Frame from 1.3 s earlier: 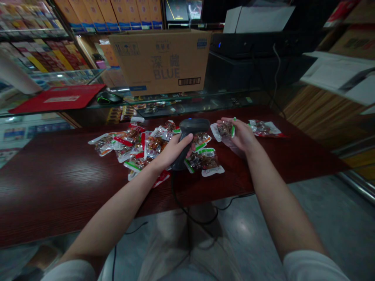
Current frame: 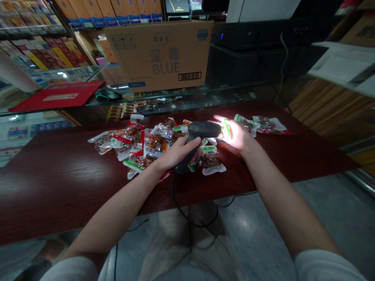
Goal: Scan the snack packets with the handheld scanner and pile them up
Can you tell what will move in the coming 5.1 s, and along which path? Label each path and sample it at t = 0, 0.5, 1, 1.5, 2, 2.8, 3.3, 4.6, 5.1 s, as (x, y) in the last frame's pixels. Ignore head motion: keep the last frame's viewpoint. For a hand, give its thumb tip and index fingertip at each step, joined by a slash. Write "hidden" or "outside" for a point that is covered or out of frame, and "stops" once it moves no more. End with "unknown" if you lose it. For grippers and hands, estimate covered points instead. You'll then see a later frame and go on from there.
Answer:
black handheld barcode scanner: (197, 137) (187, 130) (176, 124) (176, 125) (184, 129) (183, 126) (176, 123) (183, 129) (185, 129)
green-trimmed snack packet: (226, 130) (240, 120) (244, 138) stops
green-trimmed snack packet: hidden hidden (196, 137) (204, 129) (216, 117) (234, 113) (244, 124) (260, 124) (260, 124)
orange-trimmed snack packet: hidden hidden hidden hidden hidden (201, 132) (201, 132) (225, 118) (222, 115)
left hand: (203, 138)/(200, 149) (194, 128)/(192, 143) (183, 121)/(182, 136) (183, 121)/(181, 135) (191, 127)/(187, 139) (191, 126)/(187, 138) (183, 119)/(181, 136) (191, 127)/(187, 139) (192, 127)/(190, 141)
right hand: (222, 118)/(213, 117) (249, 108)/(246, 107) (207, 135)/(209, 128) (204, 136)/(205, 126) (217, 119)/(216, 117) (235, 114)/(238, 107) (247, 122)/(247, 122) (230, 119)/(234, 119) (226, 118)/(233, 121)

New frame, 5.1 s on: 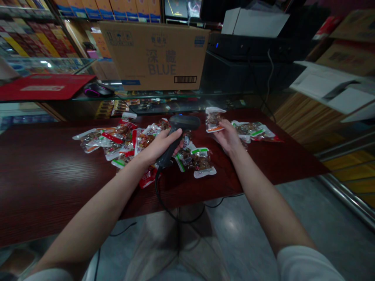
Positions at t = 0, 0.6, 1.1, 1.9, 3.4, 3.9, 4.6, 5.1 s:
black handheld barcode scanner: (179, 130) (182, 131) (171, 126) (159, 124) (192, 143) (168, 130) (150, 125) (155, 128)
orange-trimmed snack packet: (214, 119) (210, 120) (246, 127) (239, 130) (239, 130) hidden hidden hidden
green-trimmed snack packet: (202, 162) (202, 162) (202, 162) (208, 154) (212, 137) (246, 132) (241, 133) (241, 133)
left hand: (185, 129)/(182, 143) (190, 130)/(187, 143) (179, 122)/(176, 135) (165, 117)/(169, 128) (199, 138)/(198, 149) (169, 122)/(178, 133) (150, 115)/(161, 126) (157, 118)/(162, 131)
right hand: (218, 122)/(224, 126) (215, 121)/(219, 124) (239, 123)/(246, 114) (204, 153)/(212, 146) (205, 140)/(210, 128) (226, 134)/(233, 123) (203, 137)/(203, 134) (183, 137)/(188, 130)

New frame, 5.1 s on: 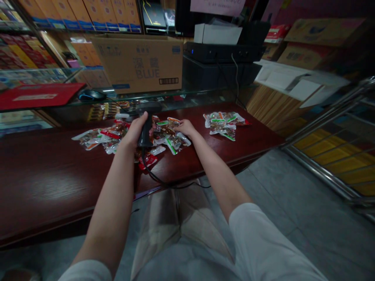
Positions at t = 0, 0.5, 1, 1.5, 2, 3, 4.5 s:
black handheld barcode scanner: (147, 119) (155, 121) (163, 123) (173, 125) (173, 123) (155, 118) (163, 122)
orange-trimmed snack packet: (173, 125) (177, 121) (196, 113) (195, 111) (191, 115) (219, 120) (219, 120)
right hand: (172, 129)/(176, 124) (174, 127)/(179, 122) (198, 111)/(201, 113) (193, 120)/(198, 113) (189, 121)/(193, 114) (184, 128)/(187, 127) (188, 129)/(185, 123)

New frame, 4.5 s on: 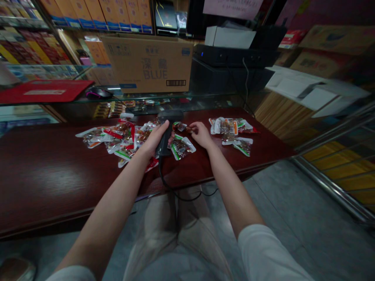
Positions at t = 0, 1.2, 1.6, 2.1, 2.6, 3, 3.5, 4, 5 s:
black handheld barcode scanner: (167, 126) (175, 131) (161, 122) (153, 118) (153, 118) (155, 118) (169, 125) (174, 128) (169, 122)
clear snack packet with brown filling: (186, 129) (188, 123) (217, 117) (220, 124) (221, 124) (221, 124) (221, 124) (221, 124) hidden
green-trimmed snack packet: hidden hidden (175, 125) (175, 125) (175, 125) (185, 121) (196, 128) (193, 130) (214, 117)
left hand: (171, 118)/(172, 133) (181, 127)/(180, 138) (163, 115)/(166, 125) (154, 110)/(159, 118) (156, 112)/(159, 121) (158, 112)/(159, 120) (173, 120)/(170, 128) (179, 125)/(176, 131) (172, 116)/(172, 128)
right hand: (193, 133)/(189, 126) (194, 120)/(190, 120) (221, 120)/(221, 110) (220, 123)/(218, 119) (177, 128)/(174, 117) (185, 127)/(188, 121) (197, 121)/(198, 125) (198, 122)/(193, 124) (220, 112)/(215, 110)

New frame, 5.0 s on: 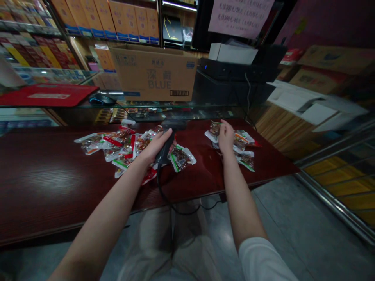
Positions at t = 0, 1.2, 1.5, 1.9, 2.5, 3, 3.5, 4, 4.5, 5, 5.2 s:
black handheld barcode scanner: (171, 133) (163, 127) (166, 127) (164, 126) (179, 136) (181, 137) (161, 128) (152, 131) (158, 135) (173, 140) (173, 140)
green-trimmed snack packet: (183, 159) (183, 159) (182, 155) (183, 149) (208, 134) (209, 133) (219, 136) (219, 136) hidden hidden hidden
green-trimmed snack packet: hidden hidden hidden hidden hidden hidden (173, 150) (171, 151) (184, 141) (194, 135) (195, 134)
left hand: (174, 129)/(173, 139) (165, 121)/(167, 130) (167, 123)/(169, 130) (166, 122)/(168, 129) (182, 132)/(184, 141) (186, 134)/(184, 143) (165, 123)/(163, 132) (155, 126)/(156, 135) (162, 131)/(161, 144) (179, 138)/(178, 146) (179, 137)/(177, 146)
right hand: (222, 125)/(217, 122) (197, 137)/(200, 139) (186, 153)/(190, 153) (184, 157)/(188, 148) (205, 139)/(212, 130) (207, 138)/(215, 129) (214, 136)/(221, 127) (178, 150)/(180, 149) (185, 146)/(190, 139) (191, 140)/(197, 136) (192, 139)/(197, 134)

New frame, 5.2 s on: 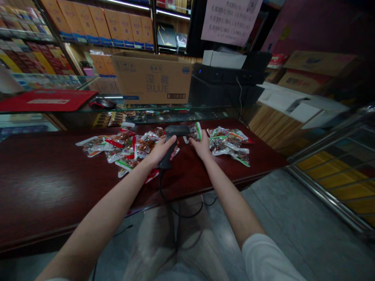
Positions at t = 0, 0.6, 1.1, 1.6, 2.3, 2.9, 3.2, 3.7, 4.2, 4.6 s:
black handheld barcode scanner: (173, 138) (153, 133) (150, 132) (167, 139) (167, 138) (151, 134) (148, 134) (145, 132) (165, 137) (166, 138)
green-trimmed snack packet: (193, 133) (209, 136) (213, 138) (213, 138) (213, 138) hidden hidden hidden hidden hidden
green-trimmed snack packet: hidden (167, 146) (171, 143) (188, 131) (187, 130) (211, 132) (202, 136) hidden hidden hidden
red snack packet: hidden hidden hidden hidden hidden (161, 142) (161, 142) (164, 141) (189, 137) (189, 138)
left hand: (179, 135)/(177, 144) (159, 129)/(156, 135) (156, 128)/(154, 135) (172, 137)/(172, 144) (172, 135)/(172, 146) (157, 128)/(154, 138) (152, 129)/(150, 138) (151, 126)/(148, 136) (169, 133)/(169, 142) (171, 136)/(171, 144)
right hand: (190, 138)/(195, 133) (207, 135)/(212, 127) (182, 145)/(184, 145) (191, 138)/(197, 139) (191, 138)/(196, 138) (212, 138)/(216, 127) (196, 137)/(196, 129) (168, 143)/(174, 137) (194, 134)/(199, 131) (192, 135)/(196, 131)

